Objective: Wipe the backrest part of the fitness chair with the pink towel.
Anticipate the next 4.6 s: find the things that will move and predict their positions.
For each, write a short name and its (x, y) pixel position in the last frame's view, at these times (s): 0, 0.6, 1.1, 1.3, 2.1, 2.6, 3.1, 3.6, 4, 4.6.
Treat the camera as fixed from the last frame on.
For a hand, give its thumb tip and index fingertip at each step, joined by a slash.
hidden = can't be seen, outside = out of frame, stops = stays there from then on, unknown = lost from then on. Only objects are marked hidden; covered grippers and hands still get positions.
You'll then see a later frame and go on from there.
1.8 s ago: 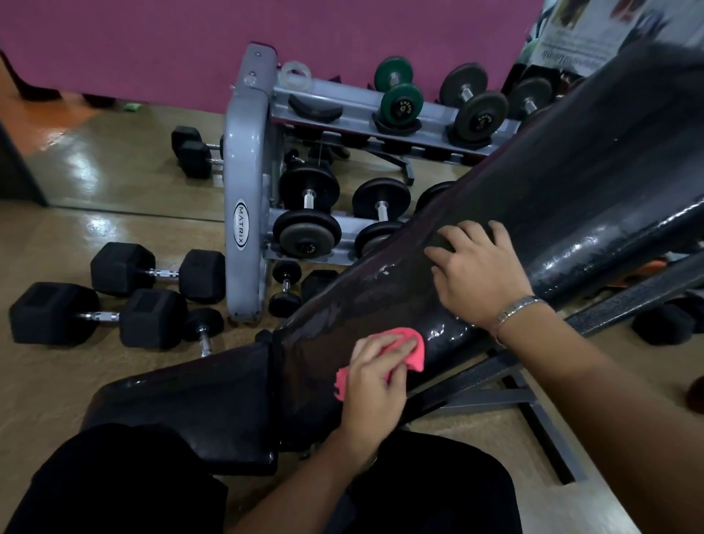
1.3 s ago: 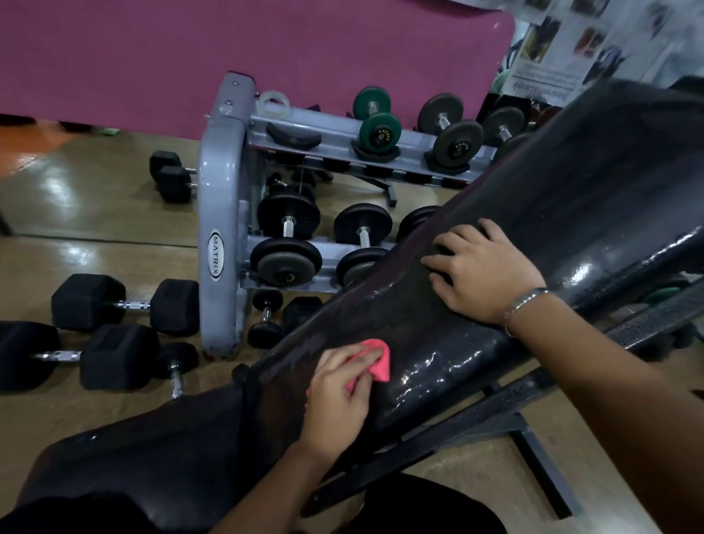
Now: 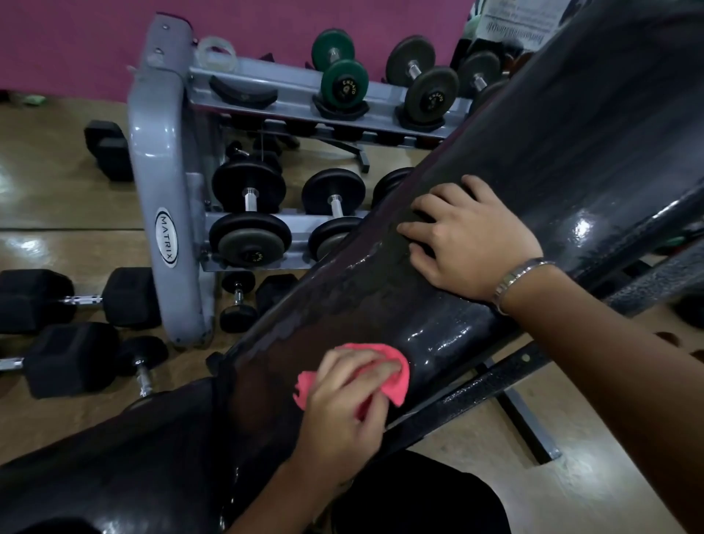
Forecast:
pink towel: (357, 377) (326, 344) (308, 302) (311, 308) (304, 271) (313, 275) (319, 271) (327, 279) (319, 280) (330, 300)
left hand: (374, 384)/(394, 367) (335, 347)/(349, 326) (309, 306)/(321, 283) (314, 313)/(327, 292) (320, 258)/(328, 248) (320, 274)/(330, 255) (327, 273)/(339, 252) (331, 285)/(346, 264) (322, 280)/(335, 259) (336, 306)/(354, 284)

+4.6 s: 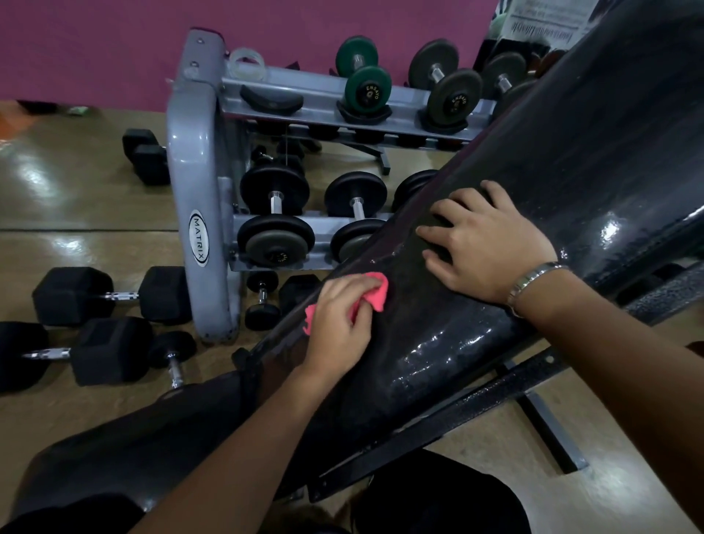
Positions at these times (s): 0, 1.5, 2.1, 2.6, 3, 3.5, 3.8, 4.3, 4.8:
pink towel: (354, 298) (393, 341) (358, 247) (371, 235) (379, 233) (377, 238) (377, 246) (370, 249) (389, 262)
left hand: (360, 305)/(378, 283) (411, 344)/(431, 322) (364, 244)/(373, 229) (378, 234)/(392, 220) (382, 233)/(396, 219) (382, 240)/(396, 226) (382, 252)/(399, 235) (382, 244)/(394, 224) (405, 262)/(420, 242)
right hand: (428, 252)/(434, 235) (448, 205)/(430, 202) (470, 210)/(471, 206) (497, 178)/(496, 173) (492, 183)/(490, 171) (490, 182)/(488, 171) (489, 183)/(488, 174) stops

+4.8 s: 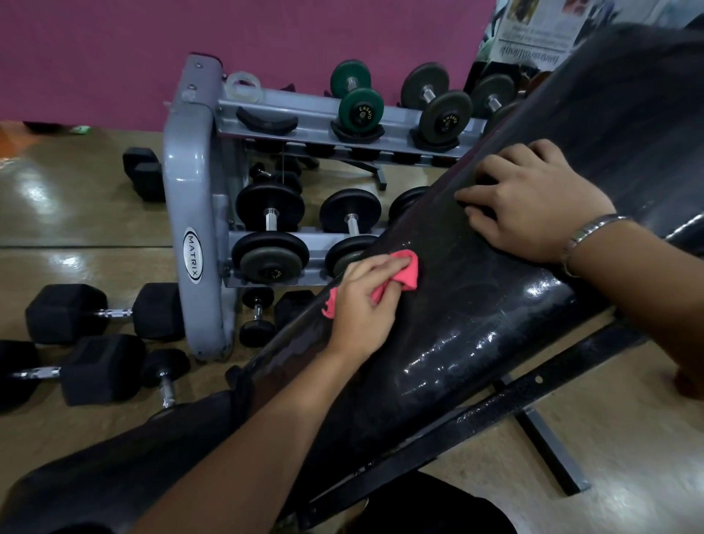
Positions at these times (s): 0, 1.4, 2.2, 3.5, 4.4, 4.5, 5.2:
pink towel: (377, 281) (392, 303) (413, 339) (445, 333) (436, 299) (446, 313) (400, 285)
left hand: (393, 282)/(407, 261) (416, 302)/(427, 284) (434, 349)/(454, 332) (470, 345)/(494, 329) (463, 307)/(483, 282) (468, 326)/(495, 308) (414, 291)/(433, 272)
right hand: (468, 207)/(469, 196) (462, 207)/(464, 194) stops

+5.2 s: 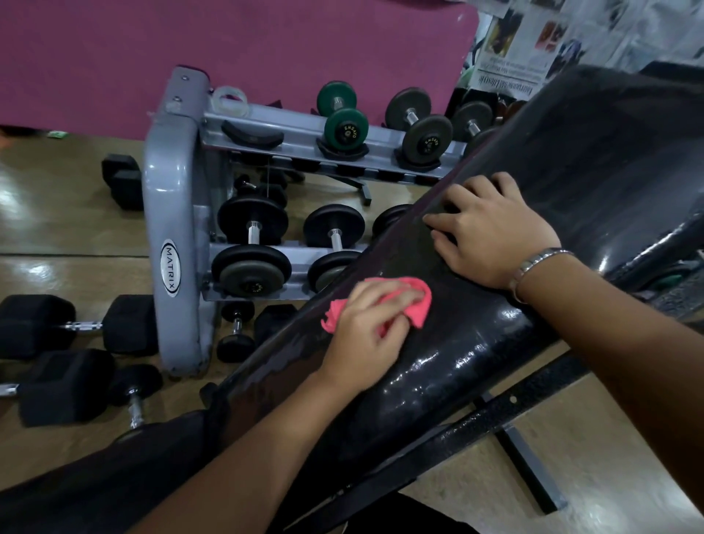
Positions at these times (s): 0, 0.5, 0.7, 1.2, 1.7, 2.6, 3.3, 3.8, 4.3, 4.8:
pink towel: (381, 304) (371, 278) (360, 266) (382, 241) (396, 226) (417, 213) (399, 233) (392, 221) (409, 241) (408, 210)
left hand: (394, 309)/(413, 291) (388, 282)/(404, 260) (369, 264)/(379, 245) (390, 237)/(403, 219) (400, 226)/(411, 210) (423, 215)/(436, 199) (404, 236)/(420, 220) (399, 221)/(410, 209) (414, 248)/(433, 232) (414, 210)/(428, 197)
right hand: (437, 231)/(441, 226) (435, 233)/(439, 226) (436, 233)/(435, 226) (481, 202)/(462, 201) (479, 202)/(461, 198) (607, 118)/(604, 89) (604, 114)/(602, 86) stops

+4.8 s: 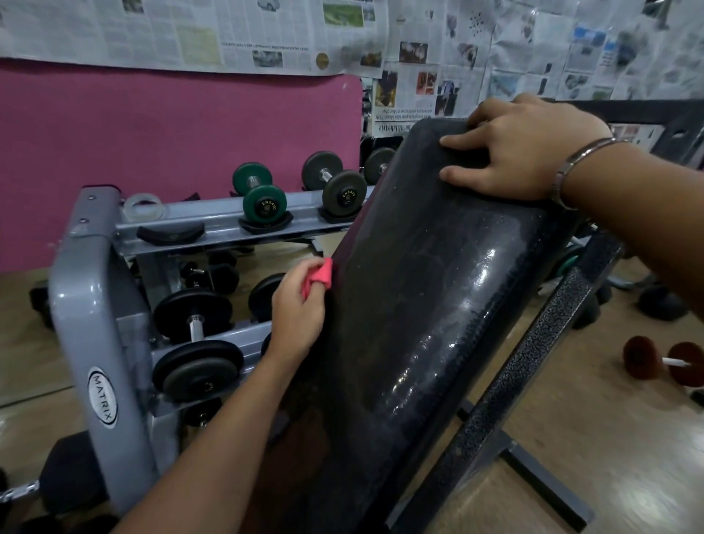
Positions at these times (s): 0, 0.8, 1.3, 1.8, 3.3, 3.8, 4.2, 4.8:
pink towel: (315, 280) (338, 299) (349, 319) (377, 310) (421, 316) (330, 257) (336, 248) (337, 254)
left hand: (320, 278)/(330, 263) (350, 305)/(365, 284) (362, 328)/(382, 309) (399, 325)/(422, 302) (451, 335)/(476, 307) (346, 248)/(357, 233) (352, 239)/(364, 225) (350, 248)/(359, 229)

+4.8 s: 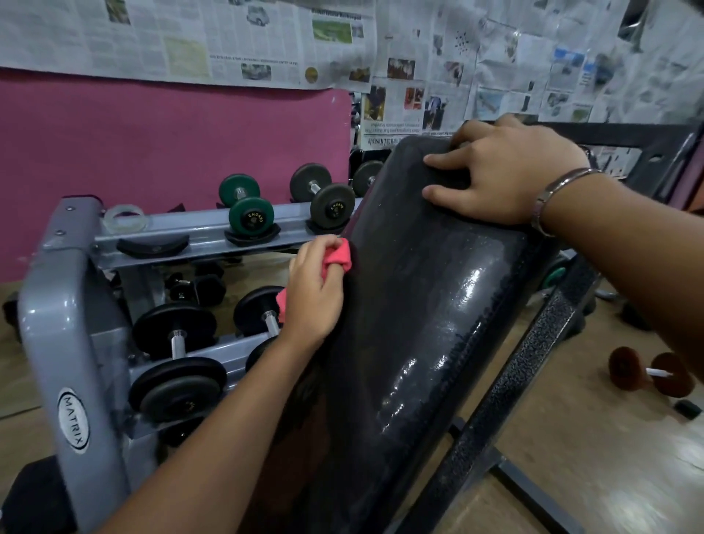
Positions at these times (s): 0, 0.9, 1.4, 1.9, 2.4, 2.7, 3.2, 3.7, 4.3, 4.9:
pink towel: (321, 272) (362, 301) (401, 320) (382, 306) (404, 297) (371, 266) (340, 225) (363, 224) (392, 232) (426, 246)
left hand: (334, 266)/(344, 246) (381, 312)/(398, 285) (434, 335)/(452, 304) (413, 307)/(426, 279) (432, 312)/(450, 286) (393, 278)/(412, 251) (347, 227)/(357, 213) (366, 236)/(383, 213) (416, 235)/(433, 210) (460, 249)/(484, 219)
right hand: (417, 182)/(418, 154) (420, 184)/(421, 156) (423, 183)/(424, 155) (423, 182)/(423, 155) (441, 161)/(423, 155) (440, 161)/(423, 155) (438, 159)/(421, 152) (438, 161)/(419, 156) (439, 161)/(420, 159) (469, 105)/(446, 161)

